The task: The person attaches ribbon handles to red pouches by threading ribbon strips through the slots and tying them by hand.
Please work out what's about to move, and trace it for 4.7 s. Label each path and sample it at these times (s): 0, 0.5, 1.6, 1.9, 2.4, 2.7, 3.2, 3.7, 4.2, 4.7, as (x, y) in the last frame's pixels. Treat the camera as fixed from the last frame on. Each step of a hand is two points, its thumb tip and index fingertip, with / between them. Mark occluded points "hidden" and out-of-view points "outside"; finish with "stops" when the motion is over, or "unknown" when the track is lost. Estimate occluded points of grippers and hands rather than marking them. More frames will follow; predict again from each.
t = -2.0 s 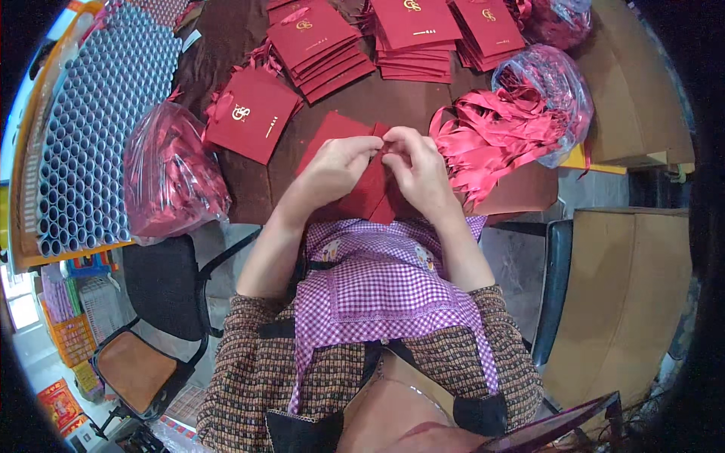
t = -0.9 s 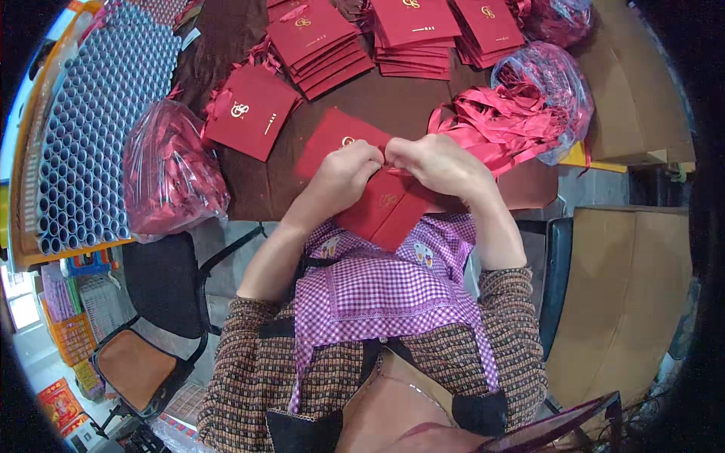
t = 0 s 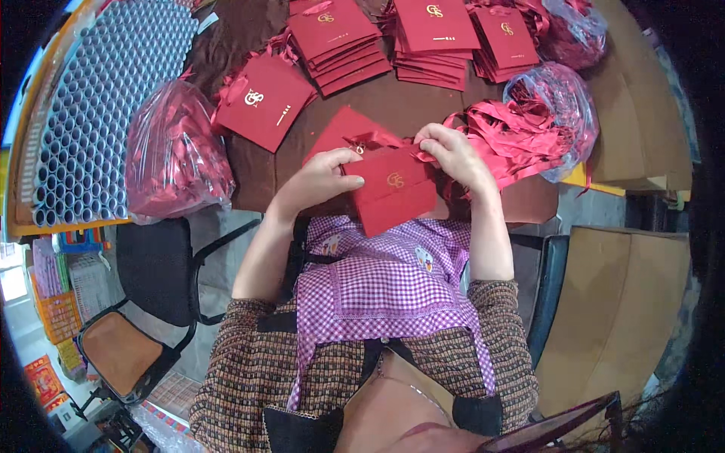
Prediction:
red paper pouch with gold logo: (392, 189) (382, 174) (379, 156) (382, 150) (385, 145) (386, 144) (388, 147) (385, 146) (392, 152) (390, 155)
red satin ribbon strip: (391, 143) (422, 134) (391, 133) (395, 133) (394, 131) (395, 133) (395, 134) (394, 131) (398, 138) (394, 141)
left hand: (356, 179)/(358, 162) (355, 162)/(356, 147) (348, 157)/(342, 145) (351, 160)/(348, 151) (352, 163)/(349, 154) (350, 162)/(348, 155) (349, 162)/(345, 156) (352, 163)/(351, 154) stops
right hand: (422, 144)/(418, 140) (498, 152)/(487, 133) (373, 172)/(375, 166) (374, 165)/(375, 163) (369, 164)/(376, 165) (366, 167)/(371, 168) (368, 167)/(373, 168) (368, 165)/(373, 167) (375, 163)/(380, 168) (370, 168)/(377, 171)

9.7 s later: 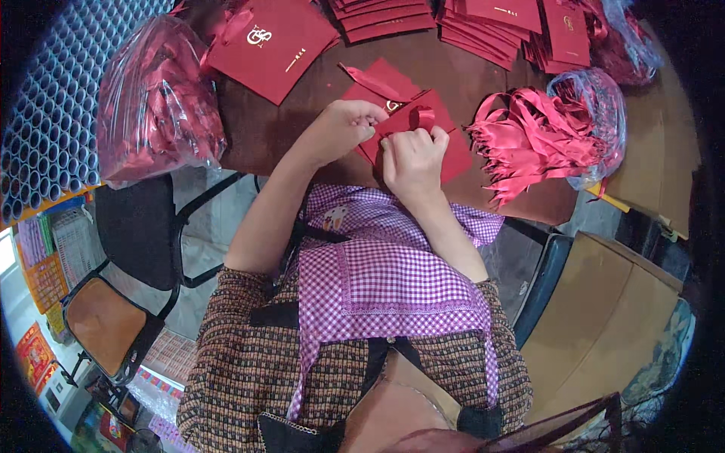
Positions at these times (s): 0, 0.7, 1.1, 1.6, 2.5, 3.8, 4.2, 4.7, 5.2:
red paper pouch with gold logo: (413, 127) (409, 125) (414, 136) (428, 133) (429, 123) (437, 154) (433, 155) (438, 161) (438, 144)
red satin ribbon strip: (424, 117) (430, 113) (452, 108) (469, 110) (463, 112) (432, 101) (434, 97) (440, 102) (446, 87)
left hand: (371, 133)/(384, 122) (372, 129)/(383, 115) (390, 121)/(405, 107) (408, 117)/(423, 105) (405, 117)/(418, 106) (404, 136)/(409, 117) (406, 121)/(410, 117) (414, 117)/(424, 119) (414, 117)/(417, 102)
right hand: (386, 143)/(391, 144) (395, 137)/(402, 142) (423, 130)/(426, 134) (429, 134)/(432, 137) (419, 133)/(427, 138) (451, 113)/(451, 110) (460, 110)/(455, 106) (466, 106)/(460, 108) (468, 113)/(466, 107)

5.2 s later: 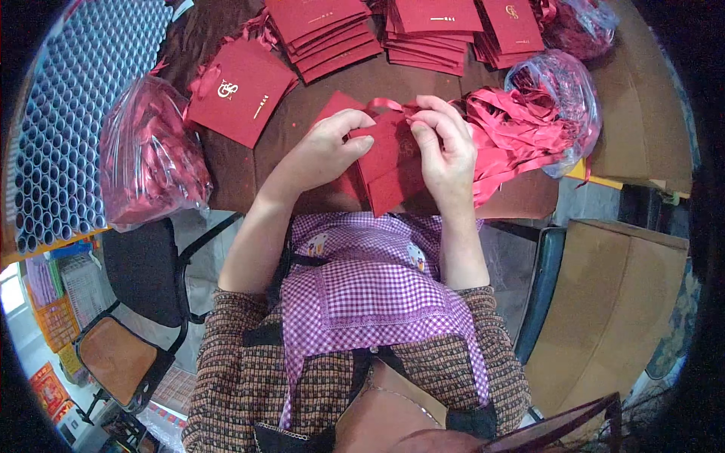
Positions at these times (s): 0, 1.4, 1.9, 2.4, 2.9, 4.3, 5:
red paper pouch with gold logo: (394, 161) (389, 140) (387, 138) (388, 138) (391, 141) (403, 148) (414, 184)
red satin ribbon strip: (391, 106) (415, 116) (415, 117) (411, 119) (412, 120) (420, 116) (409, 123)
left hand: (369, 140)/(371, 126) (362, 137)/(359, 124) (363, 139)/(358, 126) (361, 138)/(360, 134) (361, 142)/(363, 138) (376, 155)/(379, 145) (396, 174)/(409, 168)
right hand: (416, 126)/(414, 121) (380, 147)/(384, 148) (380, 144)/(385, 148) (375, 147)/(380, 149) (375, 149)/(379, 151) (391, 158)/(397, 153) (422, 167)/(421, 158)

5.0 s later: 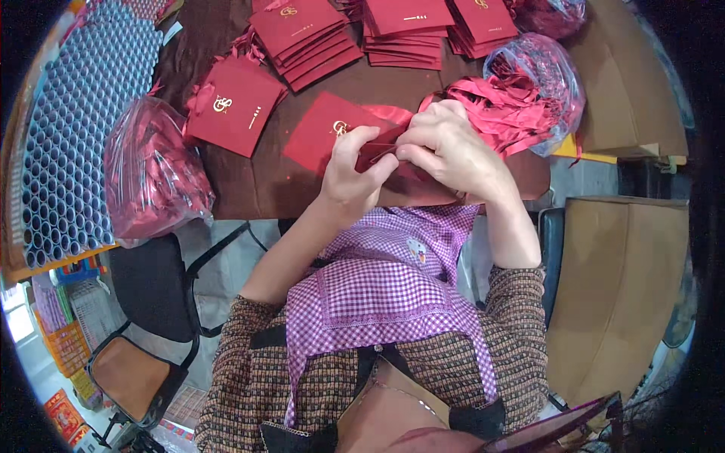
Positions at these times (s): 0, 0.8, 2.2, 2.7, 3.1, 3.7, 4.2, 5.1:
red paper pouch with gold logo: (402, 172) (422, 174) (394, 152) (374, 163) (353, 177) (352, 177) (355, 180) (344, 174)
red satin ribbon strip: (391, 116) (435, 117) (366, 99) (341, 122) hidden hidden hidden hidden
red satin ribbon strip: hidden hidden hidden hidden hidden hidden (422, 123) (390, 139)
left hand: (384, 166)/(394, 157) (381, 159)/(384, 152) (355, 140)/(352, 100) (311, 119)/(310, 108) (330, 152)/(322, 148) (333, 149)/(328, 133) (336, 150)/(340, 138) (321, 145)/(321, 133)
right hand: (407, 155)/(406, 148) (481, 89)/(471, 84) (434, 166)/(430, 133) (417, 171)/(413, 142) (395, 170)/(395, 146) (420, 133)/(414, 126) (439, 117)/(424, 109) (402, 146)/(399, 133)

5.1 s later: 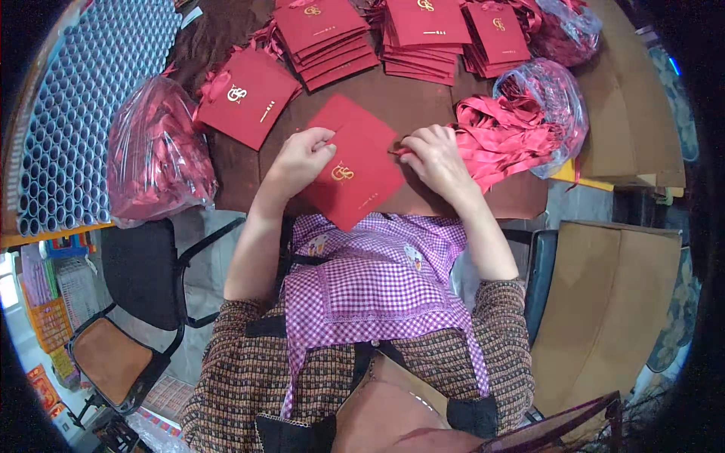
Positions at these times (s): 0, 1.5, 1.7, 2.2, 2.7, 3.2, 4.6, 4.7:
red paper pouch with gold logo: (351, 178) (368, 183) (369, 183) (378, 185) (377, 196) (376, 199) (381, 162) (380, 161)
red satin ribbon strip: (399, 148) (377, 154) (375, 155) (375, 151) (392, 185) (371, 166) (390, 140) (395, 147)
left hand: (332, 147)/(332, 135) (363, 159)/(356, 151) (365, 161)/(361, 153) (369, 165)/(368, 157) (375, 167)/(378, 162) (350, 143)/(352, 149) (344, 163)/(338, 157) (343, 164)/(338, 156)
right hand: (410, 157)/(408, 144) (380, 156)/(387, 153) (382, 159)/(388, 158) (399, 153)/(397, 145) (397, 168)/(396, 161) (399, 178)/(398, 172) (411, 176)/(420, 161) (416, 183)/(424, 170)

